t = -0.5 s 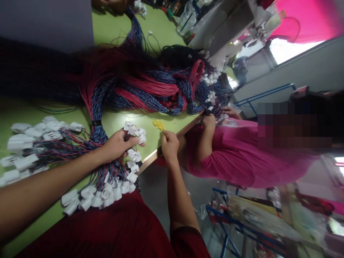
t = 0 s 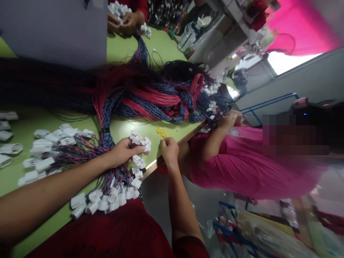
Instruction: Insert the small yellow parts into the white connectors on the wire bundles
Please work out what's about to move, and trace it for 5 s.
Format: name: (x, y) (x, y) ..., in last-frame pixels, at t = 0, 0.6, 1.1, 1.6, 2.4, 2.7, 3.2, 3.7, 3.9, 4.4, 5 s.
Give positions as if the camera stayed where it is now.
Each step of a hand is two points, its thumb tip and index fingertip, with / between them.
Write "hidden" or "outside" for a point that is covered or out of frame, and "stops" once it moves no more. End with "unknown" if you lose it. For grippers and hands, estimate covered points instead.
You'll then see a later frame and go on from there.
left hand: (146, 148)/(146, 148) (144, 149)/(143, 152) (143, 149)/(143, 153) (143, 148)/(143, 151) (146, 152)/(139, 154) (146, 153)/(142, 151) (145, 153)/(143, 151) (145, 152)/(142, 151) (145, 152)/(142, 152) (144, 156)/(142, 152) (144, 155)/(141, 152)
right hand: (163, 140)/(162, 143) (150, 148)/(149, 148) (150, 150)/(147, 148) (150, 154)/(145, 148) (146, 158)/(143, 151) (167, 145)/(164, 142) (164, 143)/(161, 143) (162, 138)/(158, 135) (161, 140)/(158, 140) (156, 153)/(155, 151) (151, 153)/(148, 154)

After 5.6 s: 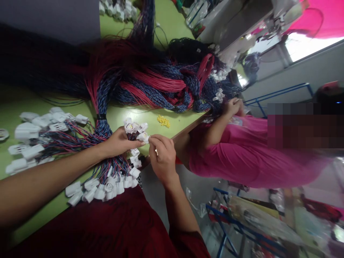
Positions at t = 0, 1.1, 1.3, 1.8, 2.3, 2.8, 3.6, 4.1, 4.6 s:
bunch of white connectors on wires: (136, 131) (132, 125) (132, 124) (135, 127) stops
small brass insertion tool: (156, 152) (153, 153) (147, 153) hidden hidden hidden hidden hidden hidden
left hand: (145, 142)/(141, 141) (144, 137)/(140, 135) (143, 135)/(139, 136) (144, 135)/(139, 140) (144, 135)/(140, 140) (145, 138)/(141, 143) stops
right hand: (152, 143)/(146, 140) (144, 147)/(147, 138) (139, 149)/(140, 141) (166, 130)/(163, 127) (162, 130)/(162, 131) (152, 138)/(153, 139) (148, 134)/(149, 138) (146, 134)/(149, 137) (145, 138)/(149, 138)

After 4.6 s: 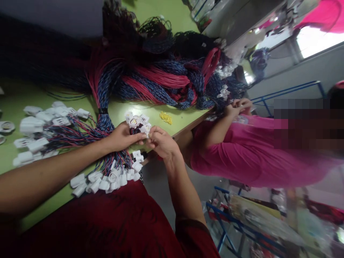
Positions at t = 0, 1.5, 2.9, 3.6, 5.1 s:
bunch of white connectors on wires: (138, 123) (46, 132) (53, 134) stops
bunch of white connectors on wires: (112, 177) (100, 178) (111, 168) (128, 164) (126, 152)
left hand: (148, 136)/(146, 139) (54, 142)/(27, 103) (100, 142)/(113, 136) (126, 149)/(141, 138) (129, 144)/(131, 133)
right hand: (148, 134)/(152, 134) (93, 174)/(88, 159) (93, 177)/(97, 171) (153, 145)/(153, 134) (165, 145)/(159, 143)

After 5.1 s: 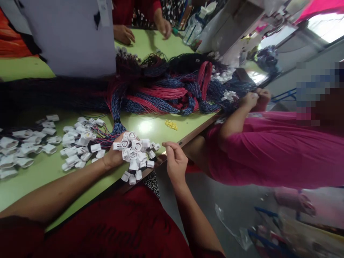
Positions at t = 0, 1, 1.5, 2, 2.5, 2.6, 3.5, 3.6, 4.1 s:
bunch of white connectors on wires: (137, 155) (140, 156) (134, 155) (136, 155) (138, 160) (135, 160) (133, 144) (140, 146) (143, 153)
left hand: (138, 147)/(139, 139) (146, 150)/(144, 139) (142, 146)/(143, 137) (141, 147)/(141, 137) (144, 151)/(148, 142) (145, 149)/(144, 150) (144, 130)/(136, 130) (147, 139)/(141, 132) (145, 146)/(146, 141)
right hand: (169, 147)/(164, 145) (158, 141)/(154, 130) (133, 155)/(146, 132) (150, 149)/(152, 136) (145, 145)/(144, 148) (143, 146)/(141, 147) (135, 158)/(136, 146) (137, 155)/(150, 136) (151, 143)/(154, 134)

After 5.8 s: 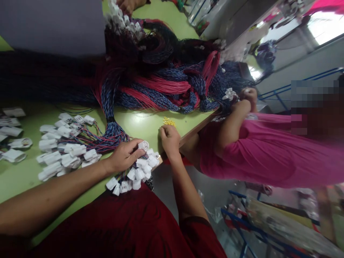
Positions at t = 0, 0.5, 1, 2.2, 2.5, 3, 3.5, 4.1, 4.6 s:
left hand: (143, 149)/(144, 146) (143, 150)/(144, 148) (144, 151)/(143, 151) (142, 147)/(140, 145) (143, 150)/(140, 146) (145, 157)/(143, 151) (144, 150)/(146, 146) stops
right hand: (162, 129)/(160, 129) (149, 145)/(151, 148) (148, 145)/(150, 146) (158, 142)/(155, 140) (152, 156)/(152, 148) (148, 149)/(150, 155) (165, 126)/(163, 125) (153, 148)/(154, 150) (151, 148)/(152, 151)

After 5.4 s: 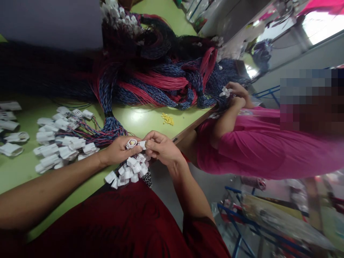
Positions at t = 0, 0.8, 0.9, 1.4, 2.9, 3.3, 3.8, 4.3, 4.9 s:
small brass insertion tool: hidden hidden hidden (155, 151) (164, 147) (159, 151) (159, 153) (160, 152) hidden
left hand: (142, 147)/(141, 149) (141, 144)/(141, 143) (140, 139)/(139, 138) (146, 149)/(142, 145) (143, 146)/(140, 139) (143, 148)/(142, 141) (143, 145)/(141, 139) (141, 139)/(138, 132) (146, 151)/(143, 142)
right hand: (145, 142)/(146, 141) (146, 141)/(146, 139) (149, 143)/(149, 141) (148, 149)/(145, 144) (156, 141)/(154, 143) (151, 145)/(147, 144) (152, 148)/(145, 142) (150, 154)/(150, 139) (150, 146)/(149, 153)

